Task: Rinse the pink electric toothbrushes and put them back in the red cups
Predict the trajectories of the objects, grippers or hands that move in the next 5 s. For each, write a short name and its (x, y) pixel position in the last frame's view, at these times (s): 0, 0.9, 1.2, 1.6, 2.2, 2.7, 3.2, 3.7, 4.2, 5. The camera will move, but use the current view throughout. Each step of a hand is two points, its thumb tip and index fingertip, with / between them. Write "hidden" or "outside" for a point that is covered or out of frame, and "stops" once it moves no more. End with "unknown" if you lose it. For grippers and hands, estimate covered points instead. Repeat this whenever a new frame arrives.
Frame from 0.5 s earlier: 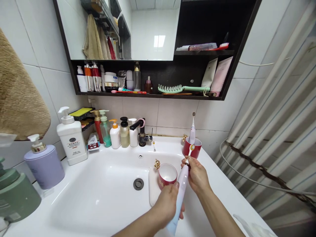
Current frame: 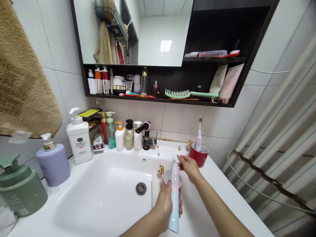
pink and blue electric toothbrush handle: (175, 197) (165, 184) (180, 196) (185, 203) (183, 204) (182, 204) (181, 203) (175, 190) (176, 171) (182, 141)
white brush head with pale bristles: (179, 153) (165, 152) (162, 151) stops
white brush head with yellow bristles: (158, 151) (156, 148) (186, 153) (197, 157) (195, 155) (194, 155) (191, 155) (185, 147) (181, 141) (185, 121)
red cup with gold ornament: (169, 181) (169, 181) (169, 181) (169, 181) (169, 181) (169, 181) (169, 181) (171, 185) (173, 189) (179, 152)
left hand: (167, 179)/(178, 193) (156, 167)/(169, 177) (172, 179)/(183, 197) (177, 185)/(188, 207) (177, 185)/(189, 206) (176, 185)/(187, 203) (177, 185)/(185, 201) (173, 176)/(182, 189) (172, 195)/(174, 185) (179, 152)/(180, 150)
right hand: (177, 156)/(177, 157) (158, 148)/(158, 148) (182, 158)/(179, 159) (194, 161)/(194, 164) (192, 161)/(190, 166) (191, 161)/(187, 167) (188, 161)/(186, 168) (181, 166)/(176, 169) (175, 164)/(174, 164) (181, 139)/(181, 139)

